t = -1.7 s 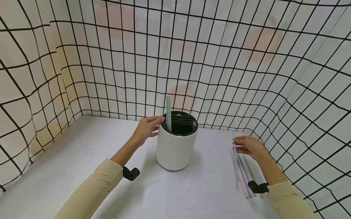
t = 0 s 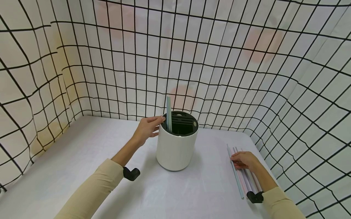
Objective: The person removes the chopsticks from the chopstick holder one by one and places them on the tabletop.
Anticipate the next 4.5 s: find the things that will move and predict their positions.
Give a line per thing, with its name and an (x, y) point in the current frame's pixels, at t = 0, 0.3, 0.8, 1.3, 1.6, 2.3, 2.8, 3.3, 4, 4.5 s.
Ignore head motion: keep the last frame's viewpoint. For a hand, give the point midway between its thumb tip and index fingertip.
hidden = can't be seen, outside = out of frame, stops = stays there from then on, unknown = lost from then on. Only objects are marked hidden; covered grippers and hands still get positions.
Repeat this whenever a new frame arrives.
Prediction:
pale green chopstick: (170, 114) (170, 114) (170, 114) (170, 114) (170, 114) (170, 114) (175, 111) (190, 103) (224, 111) (230, 142)
right hand: (233, 158) (233, 159) (231, 147) (205, 116) (186, 112) (173, 118) (177, 114) (195, 96) (229, 99) (233, 126)

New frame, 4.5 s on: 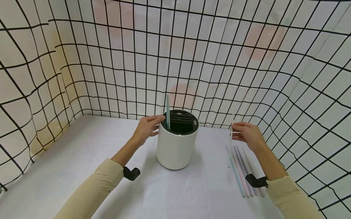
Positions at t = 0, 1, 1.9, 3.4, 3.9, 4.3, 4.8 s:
pale green chopstick: (230, 141) (232, 170) (231, 170) (231, 173) stops
right hand: (233, 125) (231, 156) (229, 156) (203, 116) (179, 110) (173, 115) (172, 116)

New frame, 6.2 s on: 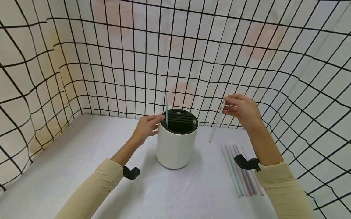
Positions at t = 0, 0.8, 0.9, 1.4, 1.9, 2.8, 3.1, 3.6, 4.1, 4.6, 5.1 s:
pale green chopstick: (220, 113) (228, 156) (229, 158) (228, 170) stops
right hand: (227, 99) (227, 138) (227, 141) (224, 154) (225, 156) (224, 157) (226, 154) (222, 132) (194, 115) (172, 117) (169, 118)

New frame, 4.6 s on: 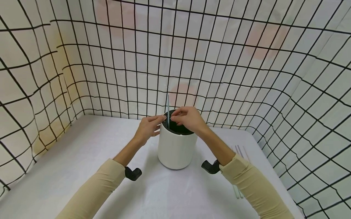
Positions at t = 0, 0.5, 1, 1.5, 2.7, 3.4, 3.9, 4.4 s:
light blue chopstick: (168, 111) (169, 111) (181, 108) (200, 100) (224, 156) (225, 170) stops
right hand: (174, 117) (171, 119) (183, 108) (204, 92) (225, 138) (223, 157) stops

